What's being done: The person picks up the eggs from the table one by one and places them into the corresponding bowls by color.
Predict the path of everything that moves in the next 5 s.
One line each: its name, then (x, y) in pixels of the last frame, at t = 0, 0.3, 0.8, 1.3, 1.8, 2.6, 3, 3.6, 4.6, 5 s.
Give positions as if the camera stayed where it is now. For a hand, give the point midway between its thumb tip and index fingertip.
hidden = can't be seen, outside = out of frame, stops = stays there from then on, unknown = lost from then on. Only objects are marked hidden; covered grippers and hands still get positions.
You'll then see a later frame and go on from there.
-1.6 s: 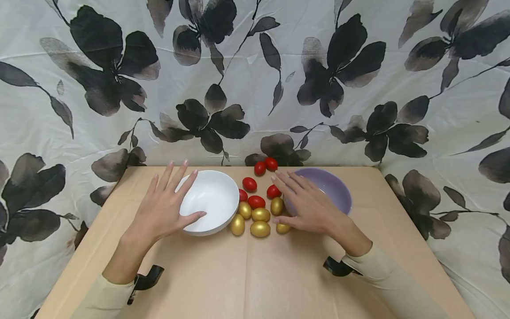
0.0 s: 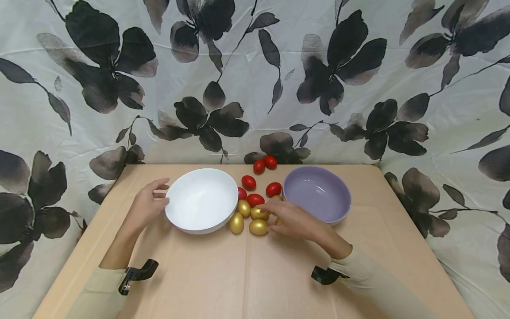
golden egg: (259, 228) (259, 228) (258, 228) (257, 233) (258, 234) (258, 235) (259, 234) (259, 230) (252, 213) (247, 205)
right hand: (261, 221) (260, 223) (256, 229) (254, 236) (255, 238) (255, 238) (255, 236) (255, 234) (247, 214) (245, 206)

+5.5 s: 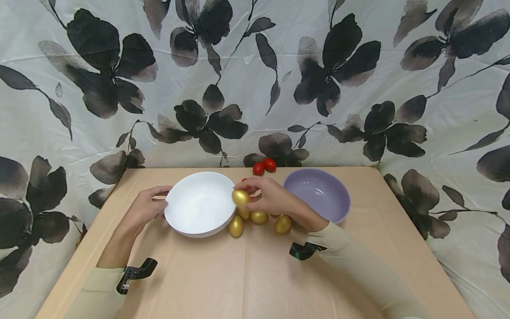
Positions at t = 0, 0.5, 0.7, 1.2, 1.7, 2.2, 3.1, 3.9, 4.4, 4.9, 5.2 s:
golden egg: (241, 198) (236, 190) (231, 187) (219, 179) (219, 182) (214, 187) (213, 194) (209, 194) stops
right hand: (236, 199) (228, 194) (224, 193) (214, 192) (209, 192) (204, 194) (204, 202) (209, 197) (220, 191) (235, 191) (241, 194)

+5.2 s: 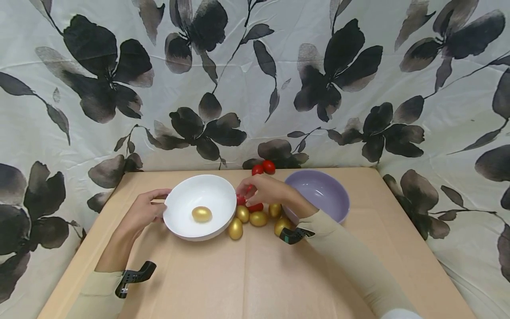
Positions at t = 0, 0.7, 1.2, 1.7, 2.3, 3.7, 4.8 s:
golden egg: (258, 219) (258, 219) (258, 219) (258, 221) (256, 227) (255, 230) (254, 220)
right hand: (240, 201) (250, 209) (251, 215) (252, 217) (251, 224) (251, 232) (250, 221)

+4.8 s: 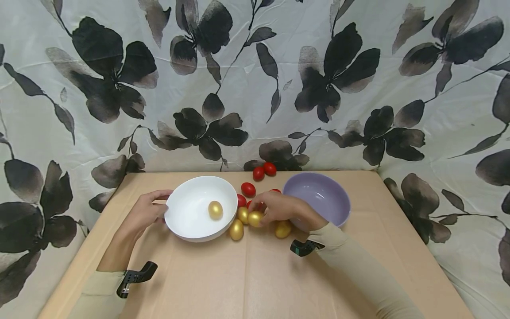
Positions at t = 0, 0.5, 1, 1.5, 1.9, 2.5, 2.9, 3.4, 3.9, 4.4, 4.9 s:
golden egg: (257, 219) (253, 211) (248, 204) (241, 197) (234, 196) (227, 197) (223, 199) (219, 202) (216, 206) (213, 211) (214, 216)
right hand: (252, 220) (250, 212) (244, 205) (237, 198) (231, 196) (223, 198) (219, 200) (215, 204) (213, 208) (210, 211) (209, 216)

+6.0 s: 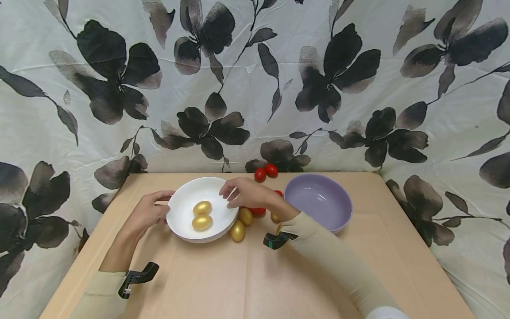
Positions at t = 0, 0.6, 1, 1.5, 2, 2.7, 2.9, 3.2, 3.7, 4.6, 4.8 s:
right hand: (222, 203) (236, 203) (243, 207) (245, 213) (243, 214) (244, 217) (245, 219) (245, 221) (244, 223) (247, 214) (247, 211)

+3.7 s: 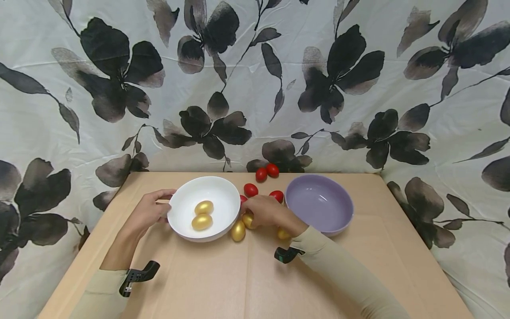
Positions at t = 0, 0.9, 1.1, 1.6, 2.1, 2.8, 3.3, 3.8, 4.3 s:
golden egg: (249, 221) (251, 212) (251, 211) (250, 204) (248, 195) (243, 190) (238, 193) (233, 195) (228, 199)
right hand: (243, 223) (246, 214) (246, 212) (244, 204) (243, 194) (239, 188) (233, 191) (228, 194) (223, 197)

